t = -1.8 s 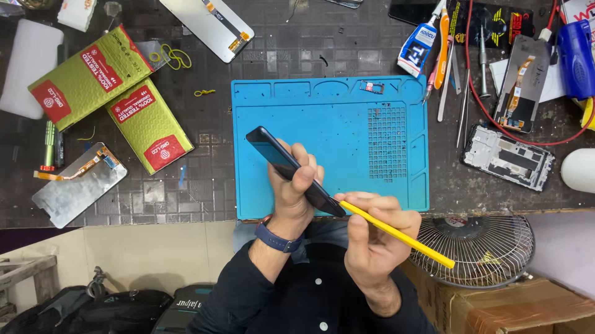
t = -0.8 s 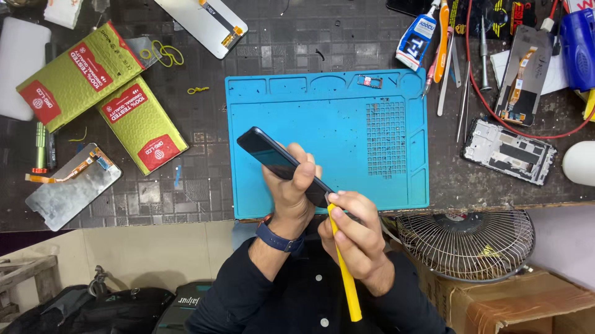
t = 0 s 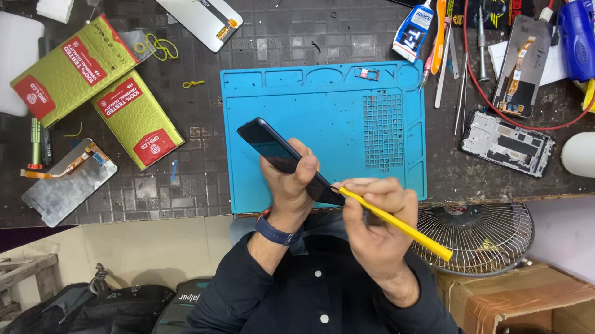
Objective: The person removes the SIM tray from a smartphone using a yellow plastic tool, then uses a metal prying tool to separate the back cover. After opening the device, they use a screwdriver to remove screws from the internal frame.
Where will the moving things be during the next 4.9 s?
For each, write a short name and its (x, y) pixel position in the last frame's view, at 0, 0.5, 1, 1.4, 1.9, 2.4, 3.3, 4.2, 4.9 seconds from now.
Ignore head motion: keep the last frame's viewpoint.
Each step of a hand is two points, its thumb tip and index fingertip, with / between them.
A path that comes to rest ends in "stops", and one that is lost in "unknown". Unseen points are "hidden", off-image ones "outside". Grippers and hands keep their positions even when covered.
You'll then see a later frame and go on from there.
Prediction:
dark smartphone: (289, 161) (285, 159) (289, 165) (287, 162) (292, 163) (295, 164) (312, 166) (329, 172) (350, 177)
yellow-handled blade tool: (394, 223) (341, 252) (399, 215) (339, 257) (438, 168) (422, 93) stops
left hand: (316, 156)/(305, 157) (315, 156)/(307, 158) (312, 163)/(289, 152) (315, 163)/(298, 161) (316, 159)/(299, 162) (303, 161)/(299, 153) (337, 168)/(316, 126) (350, 183)/(322, 111) (363, 214)/(363, 131)
right hand: (344, 199)/(371, 194) (327, 206)/(339, 217) (349, 200)/(373, 196) (324, 213)/(335, 224) (384, 163)/(404, 158) (419, 107)/(433, 104) (344, 202)/(341, 180) (353, 173)/(357, 143) (397, 190)/(400, 177)

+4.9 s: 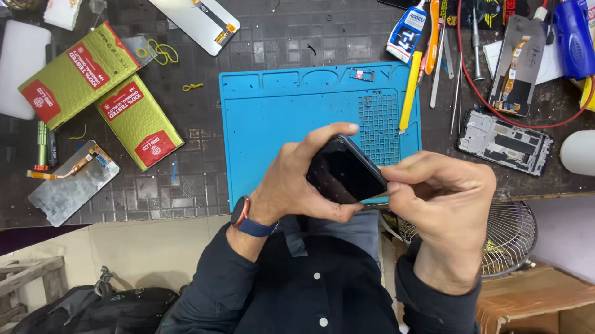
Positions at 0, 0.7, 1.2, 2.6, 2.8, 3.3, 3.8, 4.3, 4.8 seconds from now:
dark smartphone: (344, 173) (345, 189) (339, 186) (313, 143) (313, 143) (311, 139) (309, 138) (313, 146) (313, 149)
left hand: (358, 209)/(355, 127) (330, 202)/(382, 159) (336, 180)/(355, 176) (317, 113)/(308, 110) (319, 112)/(309, 107) (324, 117)/(283, 95) (336, 131)/(285, 80) (346, 156)/(302, 83) (337, 151)/(305, 88)
right hand: (390, 185)/(393, 172) (380, 183)/(385, 186) (375, 179)/(377, 178) (345, 204)/(351, 194) (351, 198)/(355, 196) (353, 196)/(355, 184) (348, 202)/(352, 199) (334, 196)/(335, 177) (333, 181)/(335, 179)

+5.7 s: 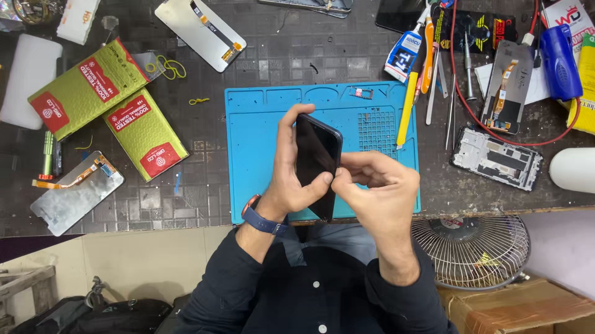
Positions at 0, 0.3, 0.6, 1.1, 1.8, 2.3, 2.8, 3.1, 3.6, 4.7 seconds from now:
dark smartphone: (319, 165) (320, 165) (324, 169) (331, 176) (340, 192) (341, 198) (345, 190) (347, 198) (352, 203) (299, 148)
left hand: (330, 177)/(308, 110) (342, 185)/(312, 115) (343, 198)/(320, 124) (343, 199)/(329, 136) (353, 204)/(338, 160) (355, 220)/(341, 168) (357, 215)/(339, 161) (358, 210)/(345, 175) (355, 208)/(352, 184) (297, 139)/(280, 108)
right hand: (340, 171)/(342, 158) (343, 168)/(346, 156) (355, 168)/(357, 156) (371, 183)/(372, 178) (368, 197)/(364, 188) (362, 195)/(373, 204) (366, 176)/(359, 163) (369, 189)/(364, 179) (371, 195)/(377, 191) (335, 207)/(328, 179)

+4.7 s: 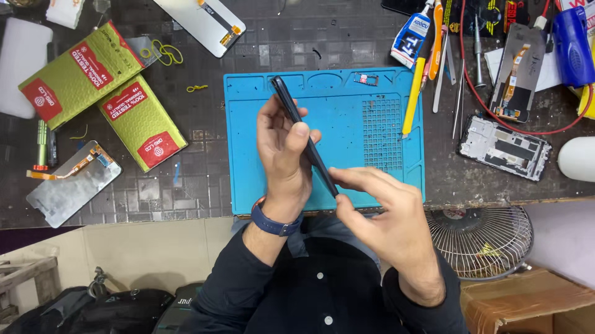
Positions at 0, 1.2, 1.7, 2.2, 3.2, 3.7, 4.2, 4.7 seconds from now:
dark smartphone: (305, 136) (296, 139) (292, 134) (297, 136) (305, 136) (308, 136) (312, 133) (345, 171)
left hand: (303, 127)/(285, 95) (283, 129)/(285, 96) (269, 112)/(289, 103) (277, 112)/(296, 107) (296, 125)/(288, 97) (298, 128)/(288, 96) (335, 166)/(290, 93) (344, 184)/(340, 130)
right hand: (342, 199)/(336, 169) (328, 200)/(329, 173) (335, 190)/(331, 168) (335, 188)/(332, 172) (338, 190)/(338, 166) (347, 182)/(348, 161) (358, 178)/(360, 149) (375, 197)/(381, 168)

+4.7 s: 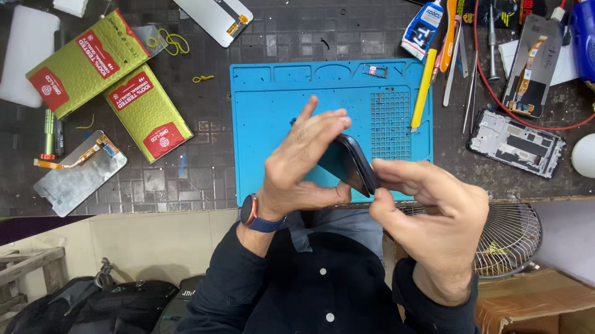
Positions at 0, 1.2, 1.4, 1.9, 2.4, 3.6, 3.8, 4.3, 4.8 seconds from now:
dark smartphone: (348, 164) (351, 178) (351, 179) (347, 165) (344, 164) (298, 164) (303, 165) (324, 177) (320, 179)
left hand: (346, 177)/(344, 122) (363, 193)/(371, 171) (364, 192)/(372, 173) (356, 180)/(335, 126) (355, 185)/(331, 120) (273, 188)/(302, 117) (282, 187)/(311, 113) (301, 189)/(344, 128) (297, 192)/(341, 131)
right hand: (378, 191)/(384, 162) (389, 190)/(388, 176) (388, 192)/(388, 183) (389, 189)/(383, 161) (376, 193)/(380, 164) (320, 200)/(321, 176) (325, 177)/(321, 152) (329, 160)/(329, 114) (454, 99)/(475, 85)

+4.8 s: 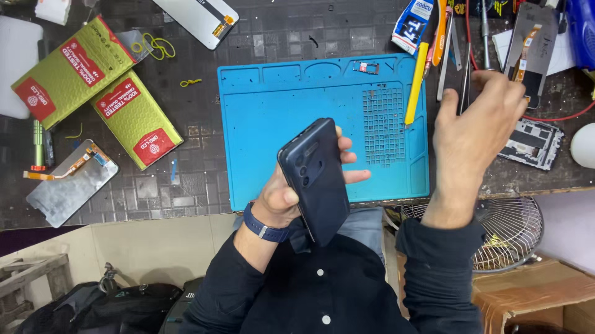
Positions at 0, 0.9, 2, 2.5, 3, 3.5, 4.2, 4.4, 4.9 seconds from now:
dark smartphone: (314, 180) (313, 181) (316, 181) (312, 183) (312, 185) (306, 187) (308, 155) (309, 151) (309, 144)
metal tweezers (prying tool): (466, 88) (469, 146) (393, 164) (386, 178) (387, 167) (368, 182) (389, 200) (343, 188) (323, 178)
left hand: (291, 194)/(336, 129) (288, 195)/(335, 128) (295, 195)/(332, 130) (289, 198)/(329, 131) (293, 201)/(329, 133) (286, 202)/(321, 134) (305, 148)/(301, 109) (308, 143)/(297, 104) (311, 142)/(295, 101)
right hand: (451, 92)/(472, 78) (457, 146)/(460, 141) (371, 164)/(383, 159) (359, 178)/(376, 165) (366, 169)/(376, 164) (346, 181)/(362, 168) (378, 185)/(383, 182) (348, 206)/(350, 181) (337, 190)/(335, 167)

